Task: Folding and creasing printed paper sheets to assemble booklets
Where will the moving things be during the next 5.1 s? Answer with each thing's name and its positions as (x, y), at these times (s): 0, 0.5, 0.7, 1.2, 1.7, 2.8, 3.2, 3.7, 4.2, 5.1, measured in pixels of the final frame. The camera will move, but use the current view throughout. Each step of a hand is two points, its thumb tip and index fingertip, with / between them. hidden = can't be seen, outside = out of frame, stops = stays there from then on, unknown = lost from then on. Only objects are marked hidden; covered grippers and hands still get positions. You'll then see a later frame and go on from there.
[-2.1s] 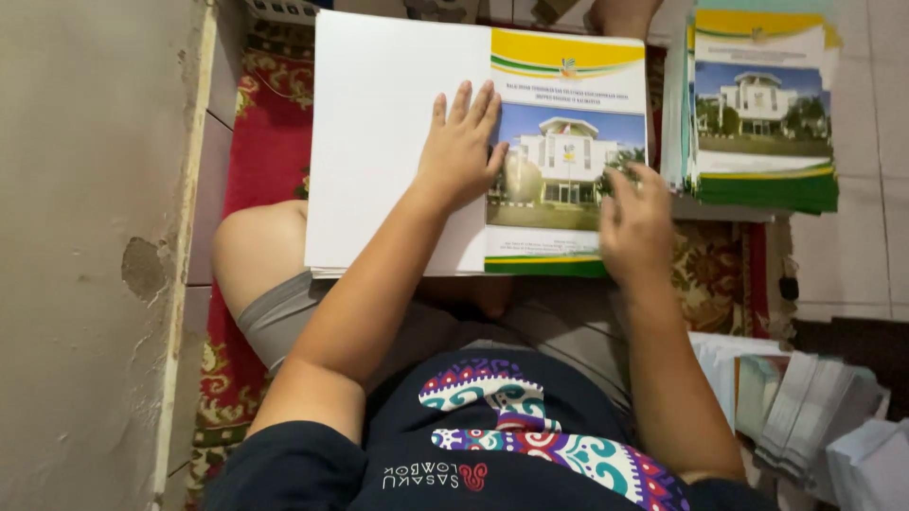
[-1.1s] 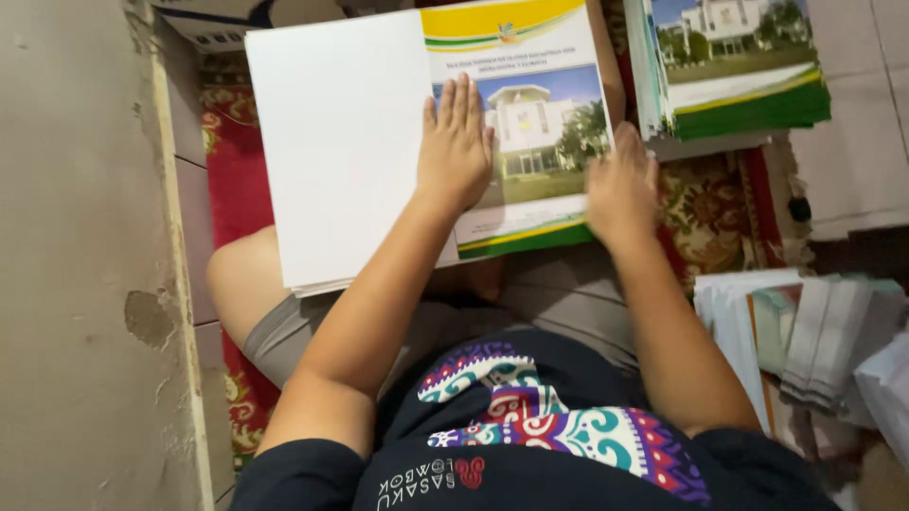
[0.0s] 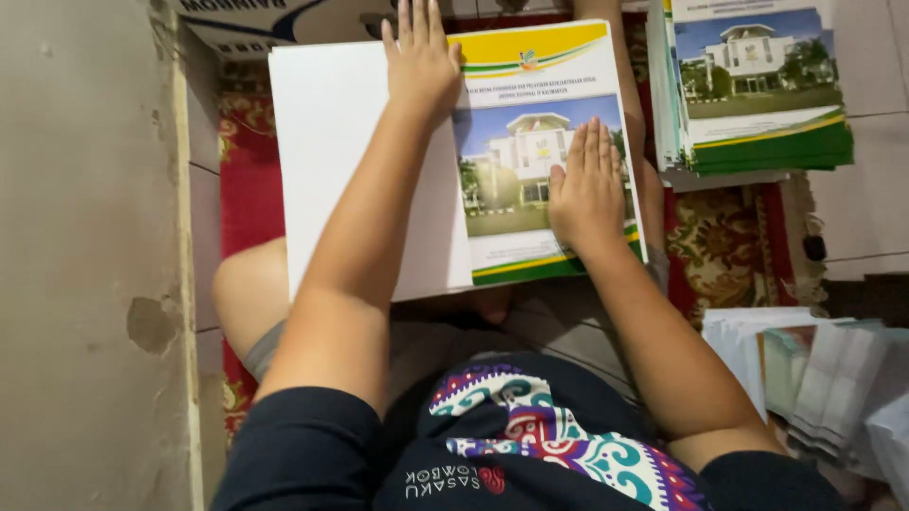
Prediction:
yellow-green printed cover, white inside: (545, 153) (540, 148) (546, 150) (545, 150) (549, 146) (441, 162) (446, 155) (452, 159) stops
left hand: (456, 43)/(432, 0) (479, 130)/(457, 86) (481, 130)/(457, 87) (469, 194)/(455, 134) (476, 211)/(463, 147) (201, 187)/(221, 138) (412, 193)/(396, 152) (409, 196)/(394, 152) (482, 100)/(461, 56) (473, 225)/(472, 175)
right hand: (555, 167)/(583, 126) (487, 112)/(483, 66) (583, 55)/(612, 35) (665, 241)/(665, 216) (638, 222)/(651, 192) (439, 241)/(447, 184) (447, 214)/(451, 163) (435, 128)/(443, 77) (540, 215)/(557, 166) (568, 193)/(598, 149)

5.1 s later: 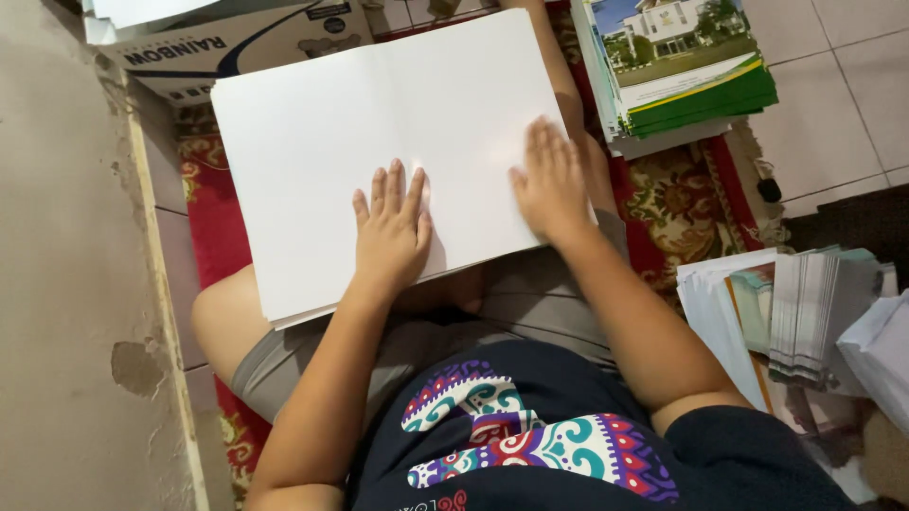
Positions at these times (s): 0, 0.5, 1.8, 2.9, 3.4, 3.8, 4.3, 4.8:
yellow-green printed cover, white inside: (675, 31) (675, 31) (680, 61) (464, 144) (482, 136) stops
left hand: (427, 218)/(419, 172) (443, 185)/(406, 147) (441, 180)/(409, 142) (410, 190)/(404, 152) (417, 159)/(405, 113) (411, 152)/(399, 113) (400, 135)/(401, 114) (511, 311)/(519, 262)
right hand: (513, 174)/(532, 128) (585, 152)/(587, 144) (629, 116)/(641, 94) (525, 191)/(529, 160) (597, 165)/(584, 142) (587, 170)/(569, 149) (487, 160)/(489, 111) (489, 164)/(491, 111)

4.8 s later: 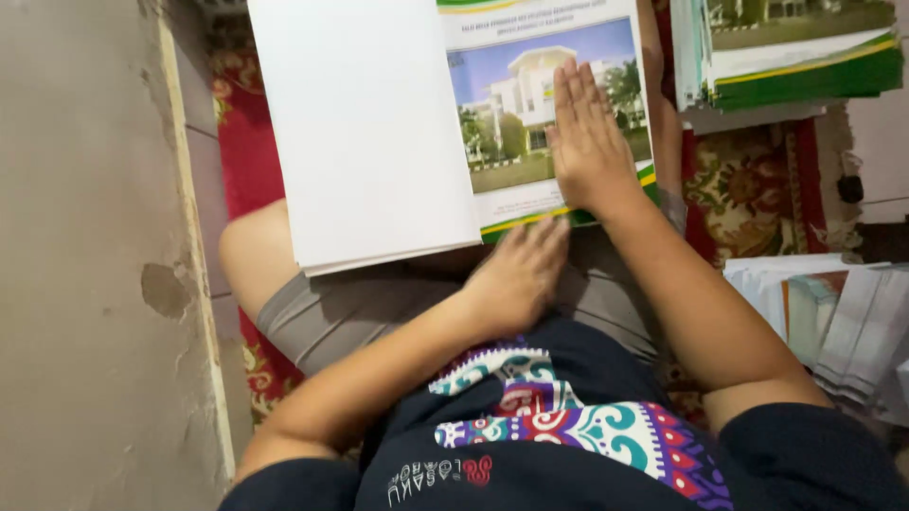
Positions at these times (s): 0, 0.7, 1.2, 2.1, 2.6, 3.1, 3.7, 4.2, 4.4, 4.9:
yellow-green printed cover, white inside: (548, 102) (650, 89) (717, 128) (554, 92) (546, 94) stops
left hand: (550, 295)/(567, 244) (478, 101)/(478, 50) (487, 99)/(481, 53) (462, 85)/(453, 40) (477, 107)/(470, 52) (476, 106)/(468, 54) (479, 102)/(481, 51) (493, 38)/outside (484, 135)/(481, 85) (478, 133)/(473, 82)
right hand: (552, 131)/(566, 67) (569, 148)/(587, 101) (702, 153)/(726, 101) (635, 103)/(660, 67) (482, 185)/(481, 127) (502, 102)/(502, 49) (559, 73)/(591, 20) (562, 77)/(594, 26) (561, 74)/(594, 22) outside

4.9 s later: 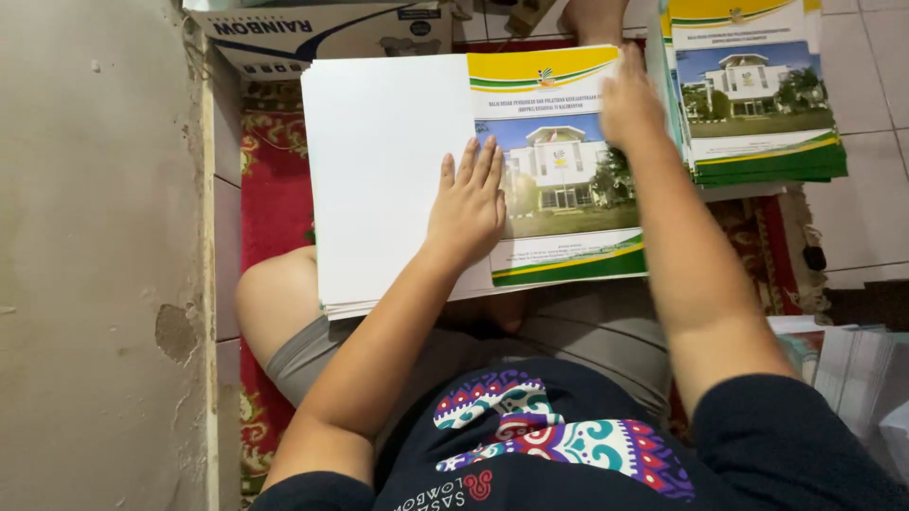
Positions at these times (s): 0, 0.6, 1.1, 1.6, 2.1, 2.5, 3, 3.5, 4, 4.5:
stack of large white unfolded sheets: (433, 182) (433, 182) (433, 182) (433, 182) (433, 182) (433, 182) (433, 182) (433, 182) (467, 179) (482, 179)
yellow-green printed cover, white inside: (560, 168) (562, 167) (575, 158) (443, 161) (486, 173) (481, 169) (481, 169) stops
left hand: (501, 194)/(499, 151) (496, 203)/(487, 161) (500, 201)/(489, 159) (452, 194)/(450, 163) (338, 220)/(299, 166) (462, 195)/(450, 155) (463, 195)/(450, 153) (416, 193)/(398, 154) (331, 204)/(306, 182) (512, 199)/(498, 156)
right hand: (609, 77)/(629, 44) (641, 214)/(651, 191) (659, 204)/(669, 172) (498, 221)/(484, 189) (476, 249)/(469, 205) (477, 186)/(480, 142) (475, 189)/(481, 141) (445, 103)/(455, 58) (438, 75)/(454, 29) (584, 192)/(598, 153)

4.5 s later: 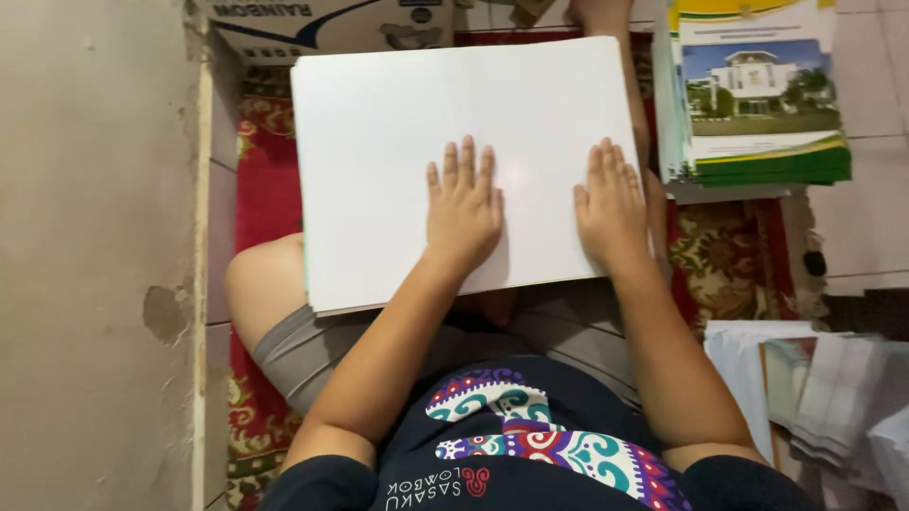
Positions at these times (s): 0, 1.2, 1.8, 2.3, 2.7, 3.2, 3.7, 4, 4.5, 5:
stack of large white unfolded sheets: (472, 173) (478, 172) (471, 179) (462, 91) (503, 130) (492, 64) (488, 56) (494, 87) (509, 110) (511, 101)
left hand: (501, 194)/(489, 150) (309, 183)/(324, 180) (317, 177)/(299, 155) (237, 170)/(217, 140) (222, 163)/(123, 149) (236, 185)/(233, 173) (294, 158)/(232, 130) (258, 192)/(241, 164) (249, 209)/(207, 182) (303, 210)/(282, 187)
right hand: (576, 189)/(592, 150) (643, 241)/(648, 258) (637, 186)/(636, 195) (680, 174)/(701, 141) (735, 156)/(761, 157) (769, 160)/(841, 135) (689, 127)/(723, 118) (739, 171)/(794, 168) (764, 156)/(767, 187) (685, 179)/(703, 153)

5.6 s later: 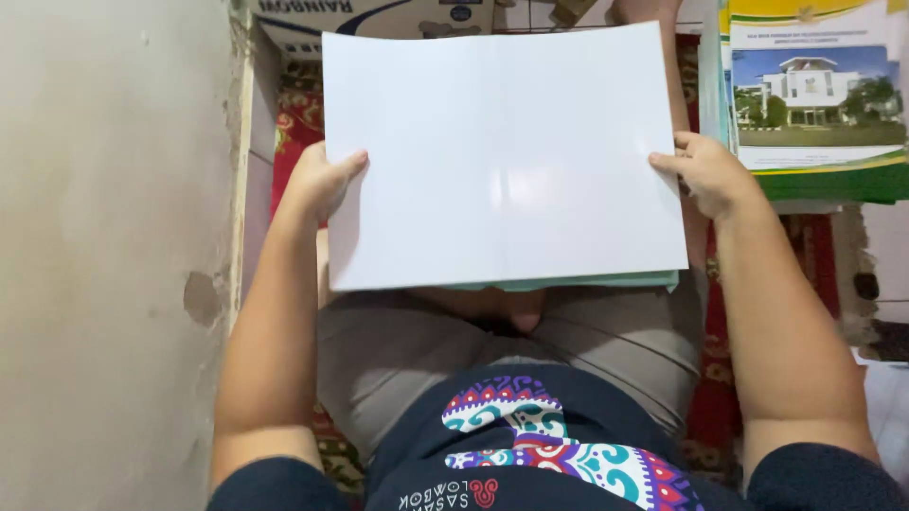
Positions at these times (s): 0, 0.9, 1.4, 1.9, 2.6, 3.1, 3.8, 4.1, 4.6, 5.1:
stack of large white unfolded sheets: (500, 159) (501, 161) (498, 162) (475, 165) stops
yellow-green printed cover, white inside: (815, 91) (815, 91) (815, 91) (815, 91) (815, 91) (815, 91) (813, 98) (766, 61) (575, 173) (576, 160)
left hand: (366, 156)/(356, 149) (363, 159)/(358, 142) (359, 157)/(346, 144) (353, 172)/(307, 116) (513, 157)/(512, 113) (517, 158)/(519, 115) (519, 159)/(515, 105) (514, 142)/(508, 104) (518, 156)/(516, 120) (524, 150)/(508, 114)
right hand: (649, 157)/(646, 147) (482, 103)/(505, 55) (527, 88)/(547, 47) (526, 93)/(548, 51) (539, 125)/(559, 87) (752, 191)/(761, 172) (762, 164)/(766, 168) (727, 142)/(728, 152) (657, 191)/(677, 174) (572, 194)/(602, 155)

